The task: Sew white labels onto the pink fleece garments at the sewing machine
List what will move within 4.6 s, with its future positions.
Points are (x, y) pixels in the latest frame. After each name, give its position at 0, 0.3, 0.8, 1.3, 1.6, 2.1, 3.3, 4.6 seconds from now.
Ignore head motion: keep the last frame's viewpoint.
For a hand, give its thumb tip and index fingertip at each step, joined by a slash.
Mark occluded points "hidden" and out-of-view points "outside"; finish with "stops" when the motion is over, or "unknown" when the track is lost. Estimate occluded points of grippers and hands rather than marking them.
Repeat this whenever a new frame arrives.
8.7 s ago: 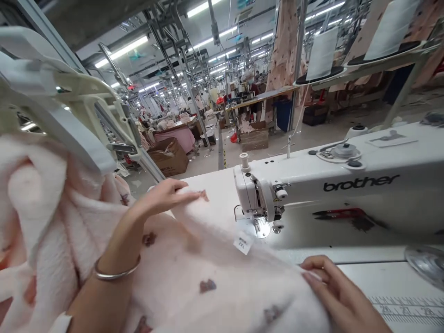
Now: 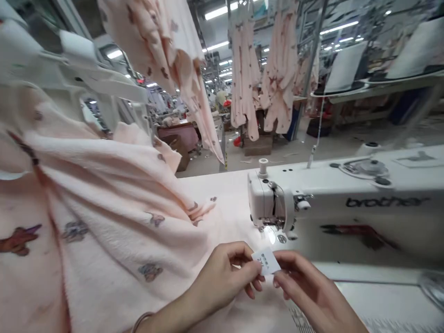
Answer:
pink fleece garment: (132, 227) (132, 227) (132, 227) (150, 225) (155, 226) (160, 225) stops
white printed label: (266, 262) (265, 267) (266, 270) (253, 243) (270, 259) (271, 260) (265, 245) (268, 243)
left hand: (264, 263)/(257, 272) (265, 264)/(258, 267) (266, 261)/(257, 266) (256, 238)/(253, 244) (268, 252)/(265, 256) (267, 255)/(264, 258) (254, 240)/(259, 234) (260, 277)/(270, 249)
right hand: (276, 274)/(271, 274) (269, 266)/(274, 285) (275, 264)/(277, 284) (282, 288)/(279, 287) (283, 277)/(283, 268) (284, 282)/(277, 262) (277, 260)/(269, 247) (291, 266)/(274, 247)

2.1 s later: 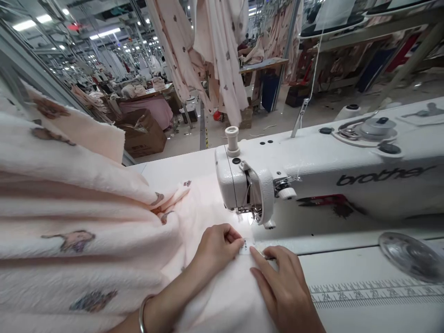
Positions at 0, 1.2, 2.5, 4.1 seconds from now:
white printed label: (246, 247) (239, 230) (242, 229) (235, 220)
left hand: (242, 242)/(239, 244) (228, 230)/(234, 221) (235, 267)/(245, 236) (230, 253)/(237, 229)
right hand: (258, 269)/(252, 249) (252, 246)/(244, 232) (266, 250)/(249, 232) (270, 245)/(245, 226)

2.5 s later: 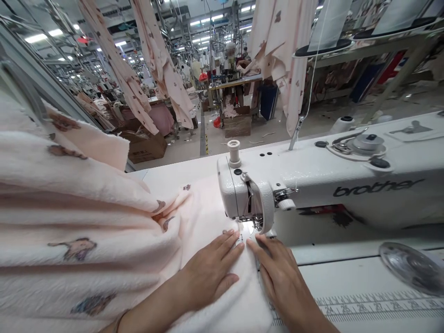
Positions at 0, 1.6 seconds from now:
white printed label: (243, 238) (236, 228)
left hand: (236, 277)/(246, 245) (231, 262)/(238, 237)

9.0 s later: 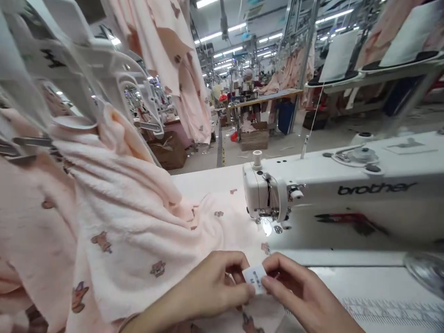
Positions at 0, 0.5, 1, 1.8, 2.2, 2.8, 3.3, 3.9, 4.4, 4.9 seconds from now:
pink fleece garment: (146, 227) (146, 227) (154, 224) (168, 223) (168, 224) (168, 223) (167, 224) stops
white printed label: (256, 279) (248, 277) (252, 237) (263, 242) stops
left hand: (254, 295)/(248, 294) (250, 271)/(241, 276) (247, 234)/(245, 239) (260, 238)/(256, 243) (259, 236)/(257, 241) (258, 237)/(256, 241) (258, 239)/(255, 241) (257, 238)/(255, 241) (258, 237)/(255, 243) (258, 276)/(265, 251)
right hand: (264, 276)/(264, 283) (252, 270)/(261, 291) (276, 284)/(266, 269) (270, 256)/(276, 258) (273, 257)/(269, 246) stops

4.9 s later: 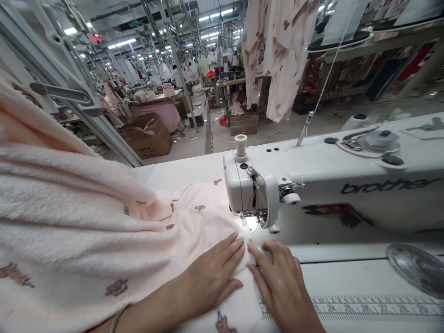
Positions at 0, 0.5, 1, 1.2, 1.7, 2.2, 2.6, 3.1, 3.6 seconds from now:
pink fleece garment: (118, 236) (120, 236) (118, 236) (119, 237) (123, 230) (123, 230) (123, 230) (128, 228) (129, 223)
white printed label: (246, 241) (245, 241) (246, 243) (244, 241) (243, 231) (245, 232) (241, 230) (242, 226) (242, 221)
left hand: (239, 283)/(248, 253) (237, 282)/(246, 250) (238, 281)/(247, 251) (237, 281)/(247, 250) (235, 270)/(243, 237) (235, 270)/(244, 240) (236, 267)/(244, 236) (234, 260)/(243, 235) (236, 248)/(240, 227)
right hand: (256, 264)/(251, 246) (255, 265)/(250, 244) (256, 265)/(254, 244) (256, 264)/(249, 243) (255, 245)/(248, 234) unknown

